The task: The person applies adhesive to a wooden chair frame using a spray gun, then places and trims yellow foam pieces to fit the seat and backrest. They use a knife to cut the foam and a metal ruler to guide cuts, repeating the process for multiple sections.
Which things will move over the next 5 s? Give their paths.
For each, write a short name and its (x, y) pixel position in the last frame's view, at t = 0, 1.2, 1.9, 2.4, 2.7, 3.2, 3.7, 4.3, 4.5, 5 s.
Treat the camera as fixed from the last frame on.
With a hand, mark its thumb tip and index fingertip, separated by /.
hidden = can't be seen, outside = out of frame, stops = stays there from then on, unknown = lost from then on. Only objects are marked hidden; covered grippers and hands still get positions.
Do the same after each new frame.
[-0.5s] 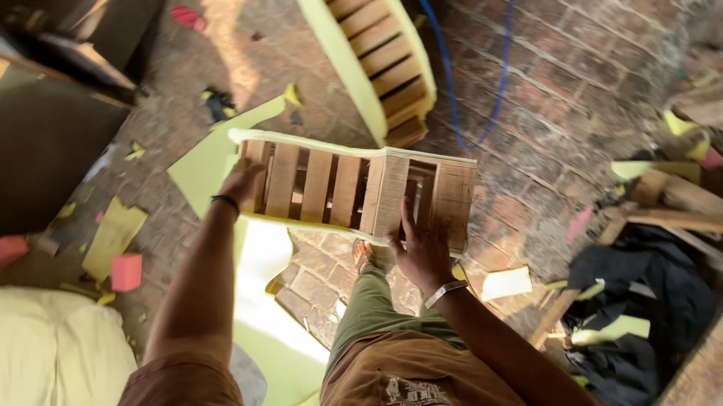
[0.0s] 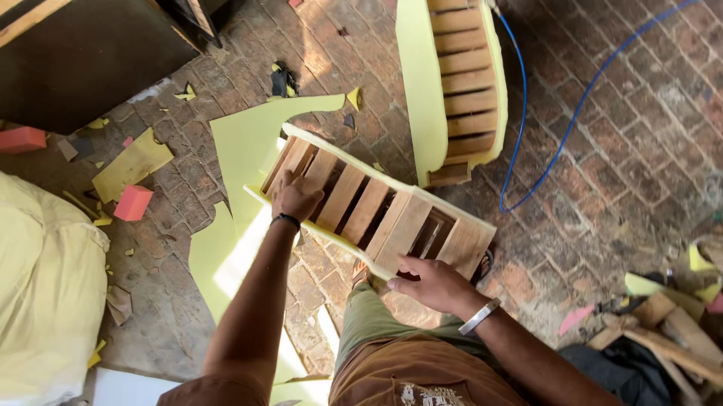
short slatted wooden chair frame with yellow foam sides: (371, 210) (346, 185) (335, 186) (354, 202) (356, 189) (355, 198) (321, 250) (309, 262) stops
metal adhesive spray gun with blue hose: hidden outside outside outside (375, 36) (366, 96) (301, 142) (228, 246) (221, 258) (212, 264)
left hand: (322, 193)/(302, 174) (380, 172)/(356, 185) (380, 170)/(355, 198) (412, 162)/(371, 191) (434, 229)/(447, 249) (416, 237)/(430, 233) (360, 318)/(366, 316) (376, 319)/(384, 333) stops
right hand: (394, 285)/(407, 249) outside outside (449, 9)/(425, 17) (449, 46)/(430, 58) (439, 104)/(426, 117) (381, 136)/(358, 143) (284, 222)/(267, 234) (276, 235)/(262, 245) (268, 246)/(254, 254)

